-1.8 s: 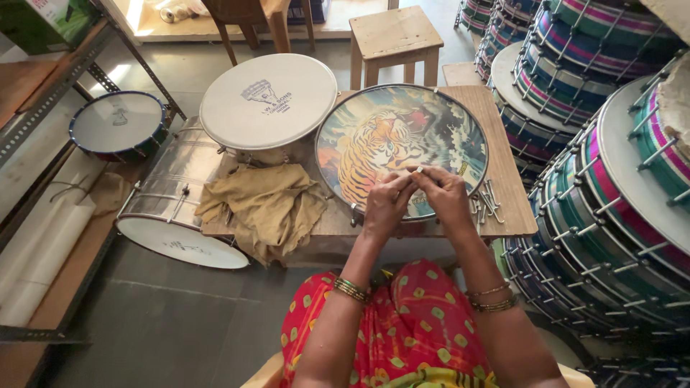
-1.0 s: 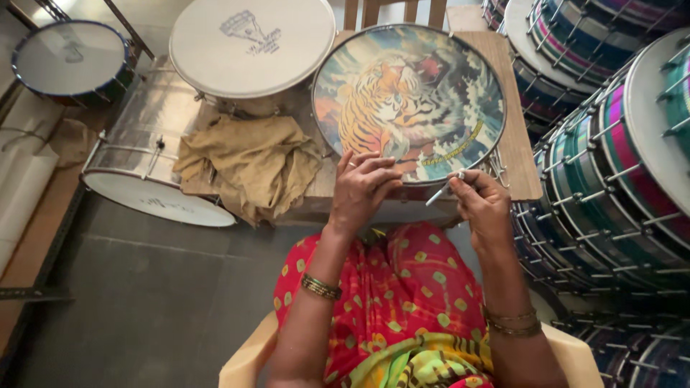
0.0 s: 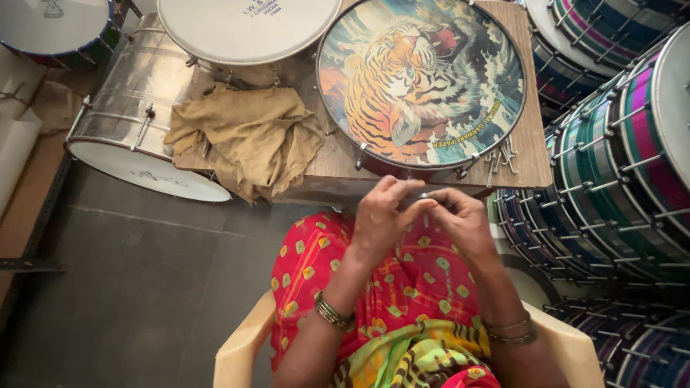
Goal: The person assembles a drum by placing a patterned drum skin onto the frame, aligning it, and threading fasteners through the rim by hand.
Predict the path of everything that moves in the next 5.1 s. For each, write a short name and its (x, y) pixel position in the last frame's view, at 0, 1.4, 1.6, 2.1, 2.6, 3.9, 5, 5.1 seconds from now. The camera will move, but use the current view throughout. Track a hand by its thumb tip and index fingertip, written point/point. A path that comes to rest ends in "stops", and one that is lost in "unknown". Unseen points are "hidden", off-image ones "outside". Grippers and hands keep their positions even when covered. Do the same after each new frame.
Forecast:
left hand: (425, 203)/(418, 185) (419, 170)/(422, 160) (417, 172)/(420, 158) (411, 165)/(412, 154) (418, 169)/(417, 156) stops
right hand: (427, 206)/(424, 201) (422, 178)/(421, 174) (427, 179)/(424, 176) (424, 174)/(421, 181) (414, 211)/(412, 198) (400, 206)/(397, 202) stops

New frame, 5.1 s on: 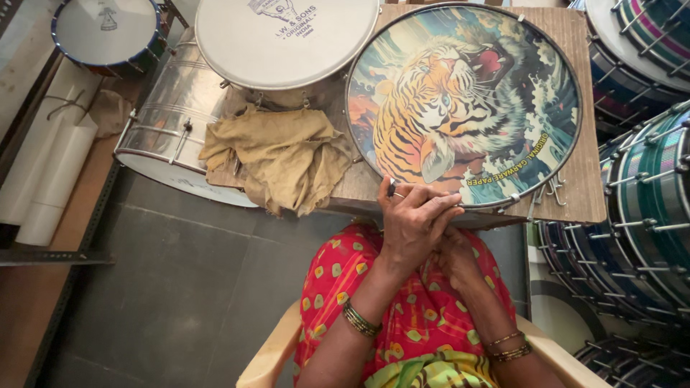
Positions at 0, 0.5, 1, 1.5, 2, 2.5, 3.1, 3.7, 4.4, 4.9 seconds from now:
left hand: (461, 210)/(458, 196) (464, 211)/(461, 199) (464, 213)/(460, 201) (462, 211)/(459, 199) (464, 213)/(461, 200) (475, 213)/(472, 202) stops
right hand: (433, 233)/(430, 228) (435, 230)/(429, 226) (447, 233)/(440, 231) (449, 234)/(442, 233) (449, 224)/(445, 222) (443, 223)/(435, 216) (449, 220)/(437, 211) (444, 219)/(431, 210) (452, 216)/(434, 211) (451, 214)/(430, 204)

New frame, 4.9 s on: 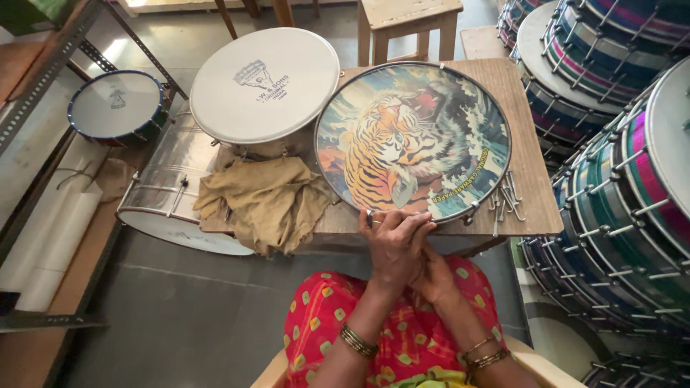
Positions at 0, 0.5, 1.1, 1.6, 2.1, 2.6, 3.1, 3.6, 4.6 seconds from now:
tiger-print drum: (413, 143) (413, 143) (413, 143) (413, 143) (413, 143) (416, 147) (420, 164) stops
left hand: (433, 224)/(428, 214) (433, 225)/(429, 215) (432, 228)/(429, 218) (433, 230)/(429, 220) (432, 229)/(428, 218) (435, 230)/(429, 218) (438, 254)/(432, 242) stops
right hand: (425, 237)/(406, 230) (431, 240)/(409, 230) (433, 244)/(418, 229) (430, 242)/(414, 228) (429, 242)/(415, 230) (430, 245)/(415, 233) (432, 260)/(412, 251) (433, 260)/(415, 248) (435, 261)/(419, 250)

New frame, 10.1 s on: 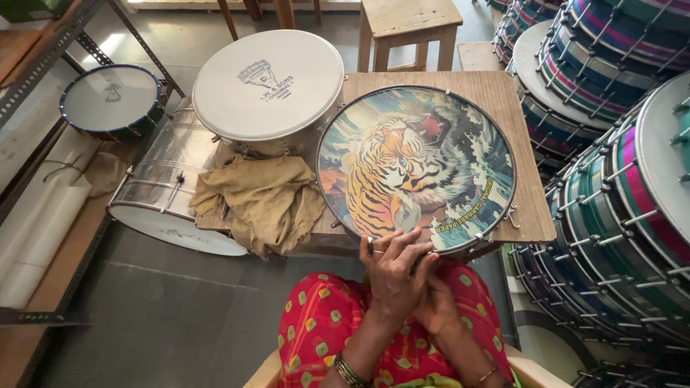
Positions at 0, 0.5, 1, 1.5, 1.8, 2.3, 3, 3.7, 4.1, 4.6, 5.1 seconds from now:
tiger-print drum: (416, 170) (416, 170) (416, 170) (416, 170) (415, 169) (422, 170) (418, 170) (417, 172) (416, 170) (408, 177) (401, 180)
metal hook bolt: hidden hidden hidden hidden hidden hidden hidden hidden (500, 228) (528, 219) (456, 195)
left hand: (434, 256)/(428, 245) (435, 256)/(429, 247) (434, 256)/(430, 247) (435, 254)/(429, 244) (432, 253)/(427, 243) (387, 249)/(388, 239) (460, 273)/(457, 244) (414, 258)/(412, 234) (298, 253)/(293, 238) (348, 252)/(334, 227) (369, 247)/(366, 239)
right hand: (430, 263)/(407, 256) (427, 266)/(409, 256) (428, 265)/(408, 258) (430, 265)/(410, 256) (424, 262)/(402, 255) (431, 272)/(427, 272) (446, 267)/(439, 257) (489, 240)/(504, 240) (498, 235)/(505, 237) (537, 228)/(541, 224) (485, 207)/(488, 198)

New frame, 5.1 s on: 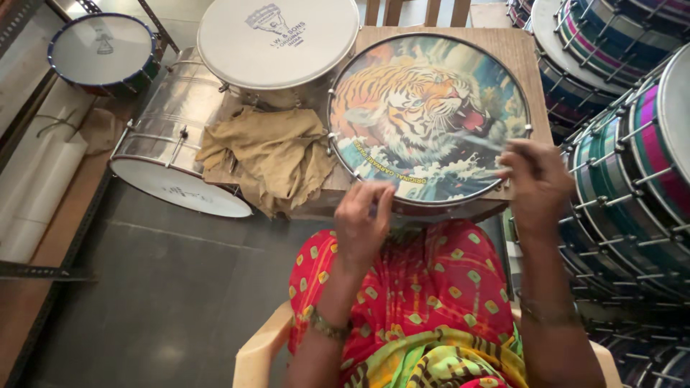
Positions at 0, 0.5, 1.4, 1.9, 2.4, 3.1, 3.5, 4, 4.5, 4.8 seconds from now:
metal hook bolt: (481, 141) (439, 142) (424, 139) (419, 145) (418, 139) (421, 133) (421, 130) (417, 133) (407, 128) (436, 127)
left hand: (391, 190)/(388, 182) (442, 156)/(436, 145) (431, 145)/(430, 142) (427, 141)/(418, 145) (431, 137)/(422, 135) (432, 136)/(426, 130) (433, 135)/(428, 124) (428, 131)/(423, 132) (420, 133)/(422, 116) (444, 139)/(440, 133)
right hand: (510, 153)/(514, 143) (444, 132)/(439, 125) (430, 165)/(435, 142) (431, 163)/(431, 157) (433, 156)/(427, 150) (438, 147)/(430, 146) (439, 147)/(431, 146) (438, 148)/(431, 143) (454, 140)/(446, 137) (449, 133)/(448, 124)

